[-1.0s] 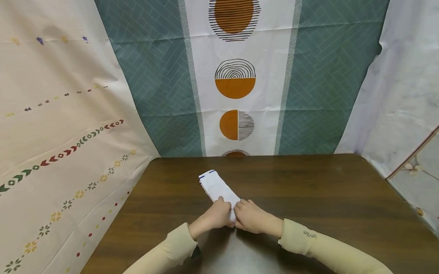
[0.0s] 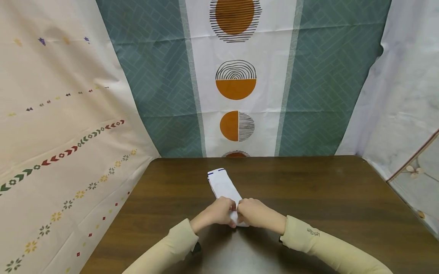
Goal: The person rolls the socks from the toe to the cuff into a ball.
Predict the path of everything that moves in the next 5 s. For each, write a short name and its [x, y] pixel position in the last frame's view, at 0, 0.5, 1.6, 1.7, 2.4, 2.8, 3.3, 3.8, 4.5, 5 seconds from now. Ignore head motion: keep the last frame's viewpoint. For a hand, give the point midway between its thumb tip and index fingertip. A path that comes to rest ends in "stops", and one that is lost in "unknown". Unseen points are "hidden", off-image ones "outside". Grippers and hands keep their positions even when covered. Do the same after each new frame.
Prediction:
pair of white socks with blue stripes: [228, 196] [232, 199] [236, 204] [236, 204] [236, 203] [235, 202] [237, 203] [240, 204] stops
left hand: [233, 221] [234, 229] [232, 233] [232, 235] [238, 234] [240, 232] [237, 231] [236, 234] [240, 229] [244, 229]
right hand: [238, 220] [238, 229] [241, 225] [241, 225] [243, 222] [242, 226] [242, 231] [241, 231] [245, 225] [247, 222]

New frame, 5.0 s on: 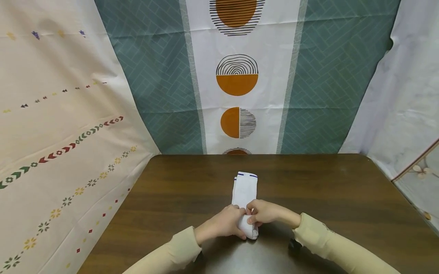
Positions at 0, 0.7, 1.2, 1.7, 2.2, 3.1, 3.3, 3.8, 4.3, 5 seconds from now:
left hand: [244, 229] [244, 227] [243, 225] [240, 230] [241, 226] [244, 220] [245, 217] [234, 203] stops
right hand: [247, 223] [248, 218] [243, 227] [244, 228] [247, 224] [250, 215] [250, 214] [249, 216] [249, 219] [247, 222]

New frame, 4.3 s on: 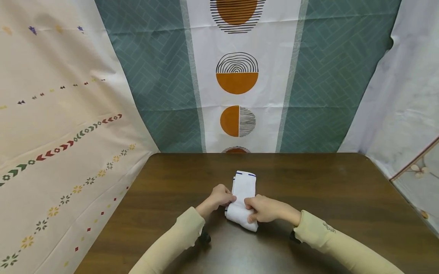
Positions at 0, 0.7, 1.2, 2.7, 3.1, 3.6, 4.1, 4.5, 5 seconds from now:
left hand: [233, 202] [233, 198] [235, 195] [234, 183] [234, 182] [231, 183] [236, 189] [240, 205] [239, 207]
right hand: [249, 217] [246, 220] [246, 221] [247, 212] [247, 210] [247, 205] [249, 202] [251, 203] [246, 199]

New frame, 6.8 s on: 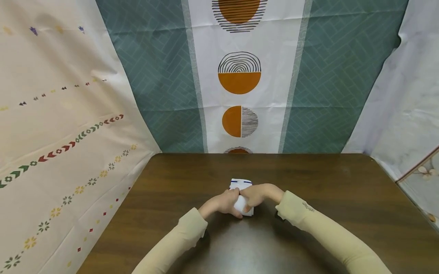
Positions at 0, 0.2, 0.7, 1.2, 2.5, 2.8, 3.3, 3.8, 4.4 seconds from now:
pair of white socks with blue stripes: [240, 199] [240, 199] [238, 198] [237, 197] [241, 190] [241, 189] [241, 187] [246, 184] [243, 182]
left hand: [240, 207] [241, 207] [239, 206] [234, 194] [239, 196] [241, 193] [242, 187] stops
right hand: [241, 205] [241, 204] [246, 203] [245, 202] [248, 194] [244, 188] [243, 185] [244, 184] [242, 180]

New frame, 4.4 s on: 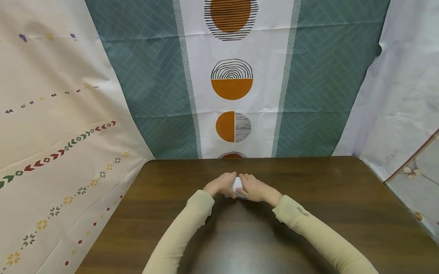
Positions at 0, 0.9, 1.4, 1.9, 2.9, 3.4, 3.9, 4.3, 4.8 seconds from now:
pair of white socks with blue stripes: [237, 186] [235, 176] [235, 167] [235, 168] [239, 184] [238, 189] [240, 193] [241, 190] [239, 183]
left hand: [235, 189] [232, 168] [233, 157] [232, 159] [239, 175] [247, 184] [245, 186] [247, 178] [238, 173]
right hand: [236, 184] [235, 184] [232, 176] [235, 158] [242, 169] [241, 176] [243, 176] [242, 174] [242, 168]

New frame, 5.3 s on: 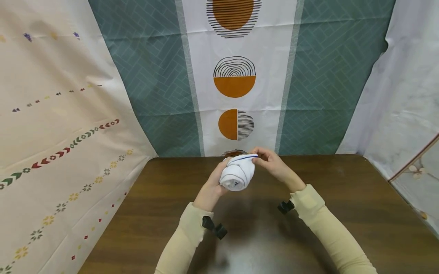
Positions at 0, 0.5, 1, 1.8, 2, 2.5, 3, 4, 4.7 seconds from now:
pair of white socks with blue stripes: [237, 173] [231, 164] [231, 157] [242, 156] [243, 160] [245, 168] [245, 167] [244, 161] [248, 158]
left hand: [235, 159] [226, 152] [225, 150] [229, 151] [231, 156] [238, 165] [239, 161] stops
right hand: [249, 160] [232, 170] [235, 162] [248, 159] [247, 160] [248, 164] [250, 162] [253, 156] [263, 161]

